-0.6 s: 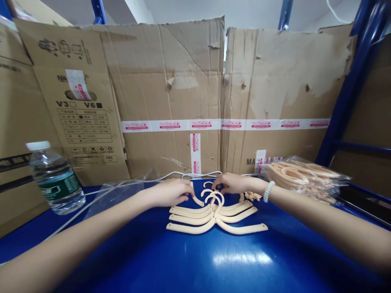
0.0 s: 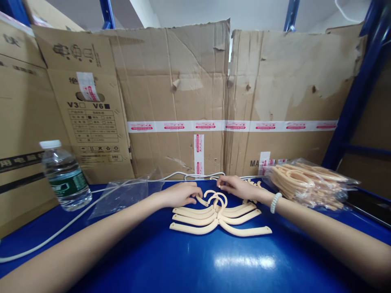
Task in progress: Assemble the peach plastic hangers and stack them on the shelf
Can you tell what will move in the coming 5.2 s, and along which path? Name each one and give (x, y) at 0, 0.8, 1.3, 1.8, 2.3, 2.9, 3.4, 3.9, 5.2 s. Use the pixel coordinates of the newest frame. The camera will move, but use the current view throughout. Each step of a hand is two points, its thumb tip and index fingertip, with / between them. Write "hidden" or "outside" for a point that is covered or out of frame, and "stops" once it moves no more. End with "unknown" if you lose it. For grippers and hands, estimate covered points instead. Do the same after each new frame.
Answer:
peach hanger hook: (214, 179) (224, 183) (236, 194) (228, 200) (231, 203) (229, 215) (206, 209) (205, 209) (204, 227)
peach curved hanger arm: (201, 200) (203, 204) (206, 218) (192, 225) (195, 235) (196, 223) (192, 218) (191, 217) (184, 226)
peach curved hanger arm: (236, 192) (236, 192) (236, 192) (236, 192) (236, 192) (236, 192) (236, 192) (238, 190) (228, 202)
left hand: (201, 202)/(200, 199) (199, 209)/(207, 212) (209, 228)/(209, 203) (205, 223)/(200, 231) (209, 235)/(201, 243) (213, 235)/(207, 234) (218, 242)/(207, 230) (218, 239)/(210, 232) (218, 242)/(214, 239)
right hand: (218, 188)/(218, 189) (231, 200)/(231, 197) (226, 219)/(226, 216) (222, 222)/(222, 224) (223, 226)/(226, 230) (217, 240)/(226, 242) (226, 208)/(223, 210) (245, 196)/(237, 201) (222, 225)/(220, 215)

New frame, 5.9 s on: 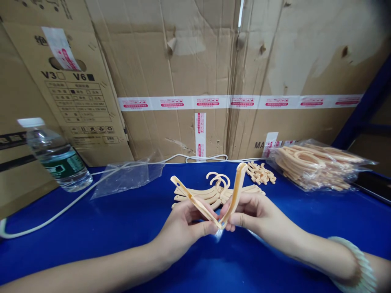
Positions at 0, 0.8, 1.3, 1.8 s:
peach hanger hook: (214, 188) (222, 169) (219, 170) (214, 174)
peach curved hanger arm: (195, 201) (188, 194) (197, 191) (199, 192)
peach curved hanger arm: (236, 194) (250, 189) (241, 191) (242, 190)
left hand: (223, 230)/(214, 219) (211, 199)/(201, 198) (184, 192)/(180, 190) (173, 215)/(174, 215)
right hand: (224, 221)/(221, 219) (230, 200)/(239, 195) (257, 190)/(263, 192) (270, 213)/(271, 213)

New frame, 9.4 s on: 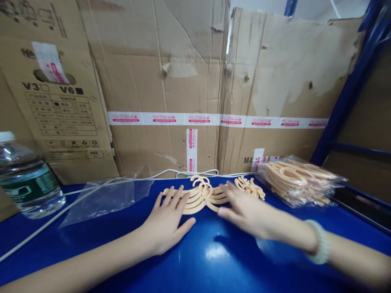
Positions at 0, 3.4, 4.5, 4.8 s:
peach curved hanger arm: (185, 192) (188, 183) stops
peach curved hanger arm: (219, 190) (221, 181) stops
peach plastic hanger: (206, 202) (211, 192) (209, 192) (204, 184)
peach plastic hanger: (205, 197) (209, 188) (209, 188) hidden
peach plastic hanger: (205, 192) (208, 184) (208, 184) hidden
small peach hanger clip: hidden hidden (248, 188) (255, 177)
left hand: (195, 219)/(190, 195) (180, 221)/(192, 217) (179, 203)/(184, 203) (178, 200)/(179, 203)
right hand: (216, 215)/(218, 187) (241, 180)/(236, 180) (251, 191)/(242, 188) (256, 178)/(253, 176)

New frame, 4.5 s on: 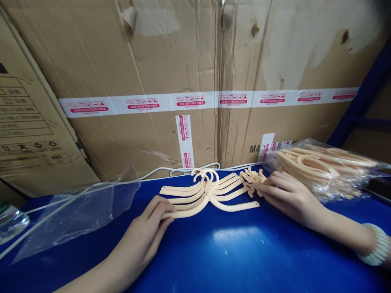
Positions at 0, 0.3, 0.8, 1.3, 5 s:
peach plastic hanger: (209, 198) (202, 189) (203, 189) (203, 191) (205, 240)
small peach hanger clip: (259, 188) (269, 174) (266, 186) (278, 184) (292, 234)
left hand: (170, 214)/(177, 215) (168, 212)/(170, 215) (167, 212)/(170, 216) (166, 212)/(169, 215) (162, 277)/(164, 286)
right hand: (264, 191)/(251, 187) (272, 176)/(266, 171) (271, 180)/(264, 178) (260, 188)/(261, 192) unknown

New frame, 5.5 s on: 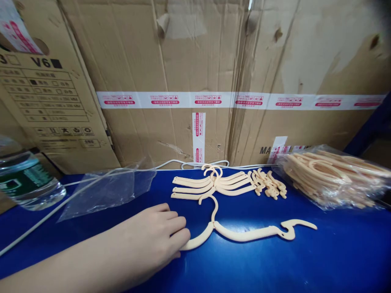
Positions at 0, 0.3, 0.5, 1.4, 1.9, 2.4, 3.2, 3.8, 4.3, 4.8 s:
peach plastic hanger: (213, 225) (213, 225) (212, 225) (212, 209) stops
peach plastic hanger: (214, 190) (214, 190) (214, 190) (214, 190) (214, 190) (214, 190) (212, 187) (203, 174) (213, 190) (213, 195)
small peach hanger clip: (294, 227) (294, 227) (288, 234) hidden hidden (279, 205) (279, 205) (279, 205) (279, 205) hidden
small peach hanger clip: hidden hidden hidden hidden hidden hidden (260, 185) (277, 170) (268, 179) (286, 187)
left hand: (178, 245)/(177, 252) (179, 245)/(179, 249) (180, 246)/(182, 250) (181, 220)/(180, 231) unknown

